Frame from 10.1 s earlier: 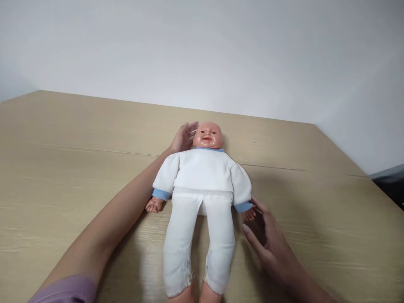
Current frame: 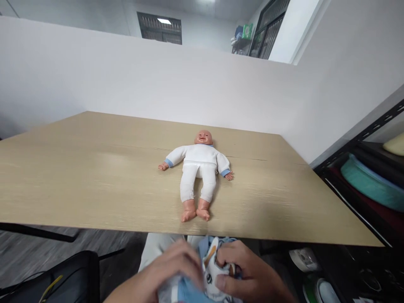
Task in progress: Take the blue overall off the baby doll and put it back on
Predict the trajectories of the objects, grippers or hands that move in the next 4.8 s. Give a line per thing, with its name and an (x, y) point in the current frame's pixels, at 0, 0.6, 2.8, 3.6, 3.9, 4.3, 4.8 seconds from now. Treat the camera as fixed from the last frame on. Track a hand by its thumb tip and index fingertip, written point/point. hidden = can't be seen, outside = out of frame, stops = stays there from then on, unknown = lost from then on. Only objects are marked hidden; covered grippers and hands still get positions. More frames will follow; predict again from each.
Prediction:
blue fleece doll overall: (205, 276) (201, 195) (198, 168) (200, 164) (202, 160) (200, 160) (203, 155)
left hand: (190, 300)/(203, 264) (203, 183)/(204, 178) (191, 146)/(193, 148) (197, 153)/(200, 157) (190, 165)/(191, 164) (187, 165)/(189, 165) (194, 170)/(205, 159)
right hand: (216, 289)/(219, 277) (217, 171)/(218, 168) (208, 187)/(194, 170) (213, 186)/(201, 174) (211, 171)/(199, 158) (212, 183)/(195, 168) (208, 177)/(193, 154)

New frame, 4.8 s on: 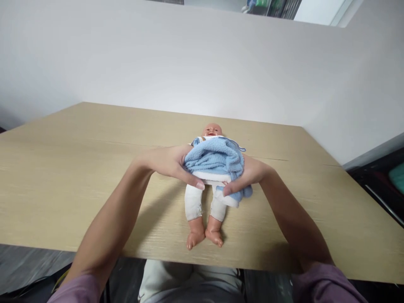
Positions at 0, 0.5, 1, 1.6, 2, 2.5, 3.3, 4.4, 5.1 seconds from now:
blue fleece doll overall: (216, 166) (214, 194) (210, 202) (205, 207) (206, 217) (205, 208) (200, 219) (203, 203) (201, 207)
left hand: (204, 193)/(220, 172) (208, 200)/(207, 191) (198, 206)/(199, 200) (195, 211)/(196, 193) (194, 221)/(196, 206) (196, 211)/(196, 204) (190, 227)/(188, 219) (194, 212)/(192, 205) (194, 217)/(190, 205)
right hand: (224, 200)/(201, 163) (219, 197)/(218, 192) (214, 203)/(217, 203) (211, 204)/(216, 203) (209, 213)/(210, 213) (209, 202)/(210, 198) (204, 219)/(208, 213) (205, 205)/(208, 200) (206, 213)/(204, 195)

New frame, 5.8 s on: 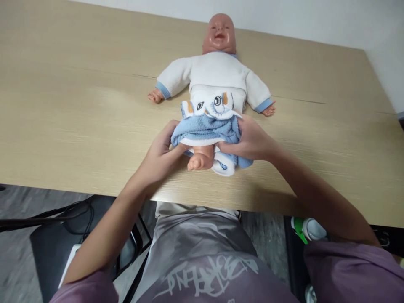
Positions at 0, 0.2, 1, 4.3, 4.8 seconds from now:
blue fleece doll overall: (210, 132) (211, 135) (220, 142) (229, 142) (232, 139)
left hand: (193, 138)/(189, 137) (191, 140)/(187, 138) (237, 131)/(229, 120) (236, 144)/(237, 142) unknown

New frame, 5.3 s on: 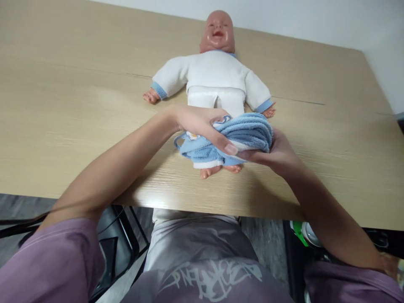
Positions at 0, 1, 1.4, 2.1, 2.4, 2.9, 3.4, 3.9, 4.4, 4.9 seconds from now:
blue fleece doll overall: (232, 140) (226, 148) (230, 145) (232, 163) (234, 166) (231, 165) (233, 144) (225, 130) (224, 139) (217, 136)
left hand: (232, 163)/(236, 158) (229, 157)/(246, 150) (227, 158)/(247, 148) (227, 164)/(238, 146) (225, 163)/(235, 145) (223, 166)/(237, 149) (237, 157)/(232, 127) (221, 139)/(226, 116) (219, 153)/(225, 117) (196, 125)/(188, 121)
right hand: (237, 155)/(237, 133) (273, 138)/(238, 144) (247, 141)/(243, 134) (247, 170)/(245, 162) (245, 173)/(243, 163) (241, 171)/(237, 161) (243, 157)/(252, 143) (241, 138)/(248, 124) (244, 145)/(243, 137) (250, 120)/(245, 127)

